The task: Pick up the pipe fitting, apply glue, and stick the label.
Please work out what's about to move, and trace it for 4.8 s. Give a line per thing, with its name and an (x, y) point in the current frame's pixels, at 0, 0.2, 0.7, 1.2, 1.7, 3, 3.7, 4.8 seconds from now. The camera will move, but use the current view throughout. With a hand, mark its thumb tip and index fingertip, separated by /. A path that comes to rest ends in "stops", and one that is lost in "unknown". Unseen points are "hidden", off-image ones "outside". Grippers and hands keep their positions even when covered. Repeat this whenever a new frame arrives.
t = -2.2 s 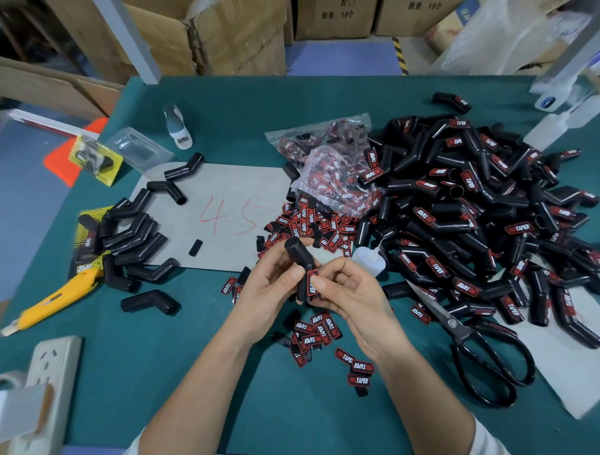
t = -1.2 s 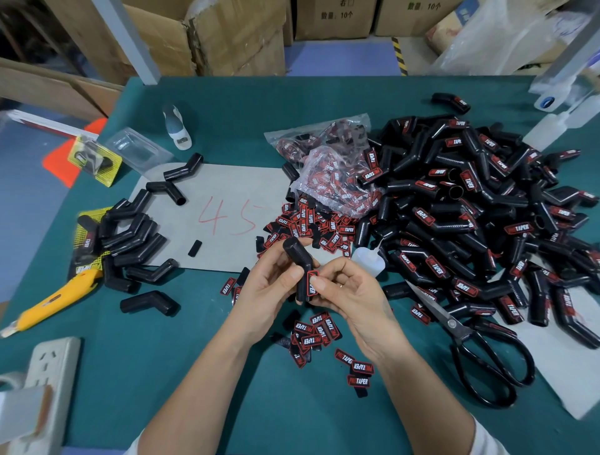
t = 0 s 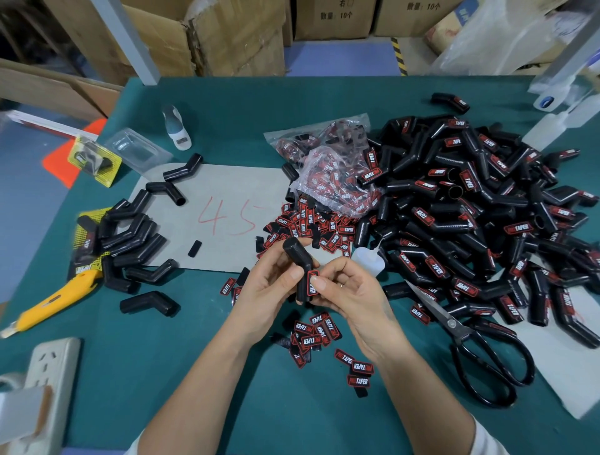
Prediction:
black elbow pipe fitting: (304, 263) (304, 263) (304, 263) (305, 264) (280, 250) (293, 258) stops
red and black TAPER label: (312, 282) (312, 282) (312, 283) (312, 283) (298, 254) (308, 260) stops
left hand: (304, 260)/(307, 238) (304, 261)/(307, 238) (306, 260)/(307, 238) (305, 260)/(307, 238) (286, 250)/(276, 229) (297, 260)/(294, 243) (300, 259)/(296, 244) (302, 264)/(298, 247)
right hand: (311, 281)/(318, 281) (310, 281)/(316, 281) (308, 281)/(316, 281) (309, 281)/(318, 281) (325, 266)/(322, 269) (314, 266)/(314, 265) (304, 273)/(304, 263) (311, 273)/(308, 267)

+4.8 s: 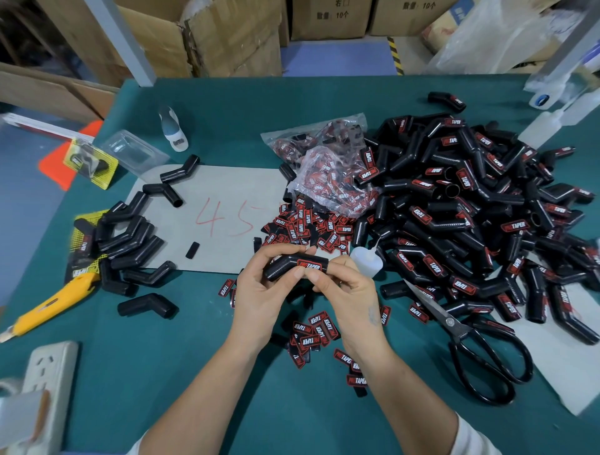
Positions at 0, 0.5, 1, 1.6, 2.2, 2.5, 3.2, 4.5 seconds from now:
left hand: (300, 265)/(296, 248) (302, 265)/(295, 249) (303, 268)/(295, 251) (300, 266)/(295, 251) (301, 268)/(295, 256) (300, 266)/(302, 266) (301, 268)/(308, 262) (305, 272)/(308, 262)
right hand: (309, 273)/(306, 267) (305, 274)/(306, 269) (309, 273)/(310, 274) (311, 274)/(308, 268) (309, 274)/(305, 266) (311, 274)/(303, 268) (319, 268)/(305, 271) (321, 265)/(320, 298)

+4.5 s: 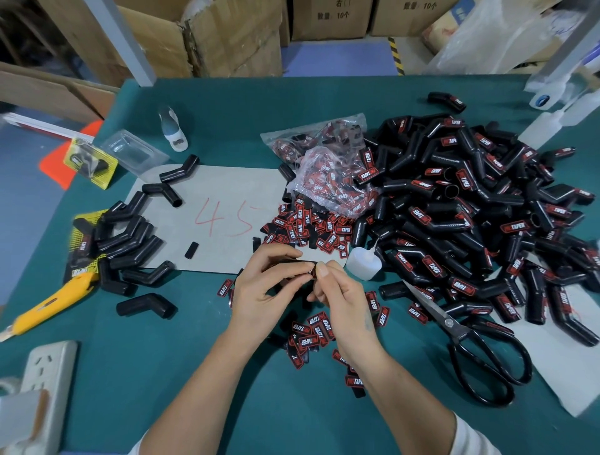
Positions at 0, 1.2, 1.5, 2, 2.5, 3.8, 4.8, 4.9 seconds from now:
right hand: (319, 265)/(319, 298) (320, 269)/(318, 298) (321, 270)/(318, 299) (317, 266)/(306, 288) (320, 266)/(307, 283) (314, 271)/(304, 281) (315, 269)/(309, 283) (318, 266)/(304, 278)

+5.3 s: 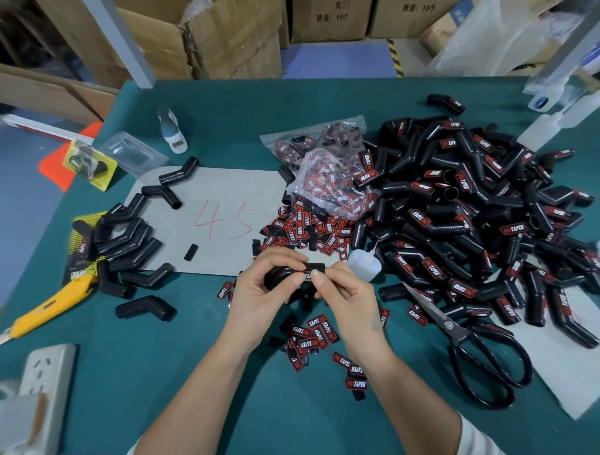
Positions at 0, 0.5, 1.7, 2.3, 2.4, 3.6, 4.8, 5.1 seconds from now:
left hand: (300, 273)/(301, 267) (300, 271)/(303, 264) (299, 275)/(305, 270) (301, 274)/(306, 268) (302, 274)/(307, 268) (302, 275)/(305, 271) (297, 271)/(295, 255) (302, 274)/(302, 257)
right hand: (315, 273)/(304, 277) (321, 270)/(316, 299) (316, 277)/(325, 305) (316, 277)/(307, 289) (315, 277)/(301, 283) (317, 275)/(316, 299) (319, 275)/(309, 291) (312, 279)/(303, 271)

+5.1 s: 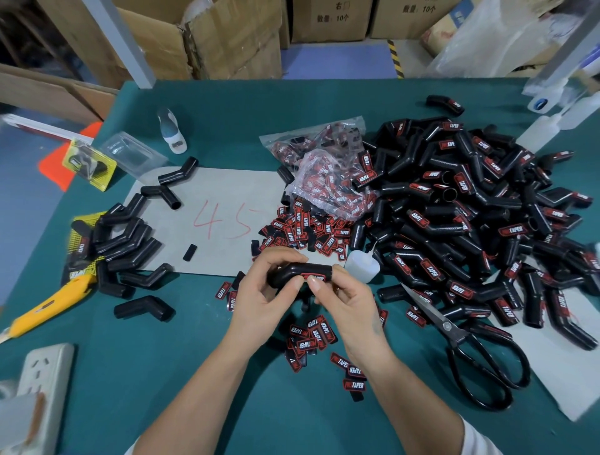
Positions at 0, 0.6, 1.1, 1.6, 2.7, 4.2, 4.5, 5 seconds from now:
left hand: (301, 275)/(301, 258) (298, 276)/(303, 259) (299, 276)/(300, 261) (299, 276)/(300, 261) (293, 273)/(296, 257) (300, 279)/(309, 269) (297, 276)/(307, 264) (296, 269)/(303, 264)
right hand: (311, 280)/(301, 272) (307, 281)/(304, 277) (306, 282)/(317, 297) (309, 281)/(299, 276) (315, 275)/(309, 293) (312, 279)/(300, 275) (314, 278)/(307, 292) (321, 272)/(318, 300)

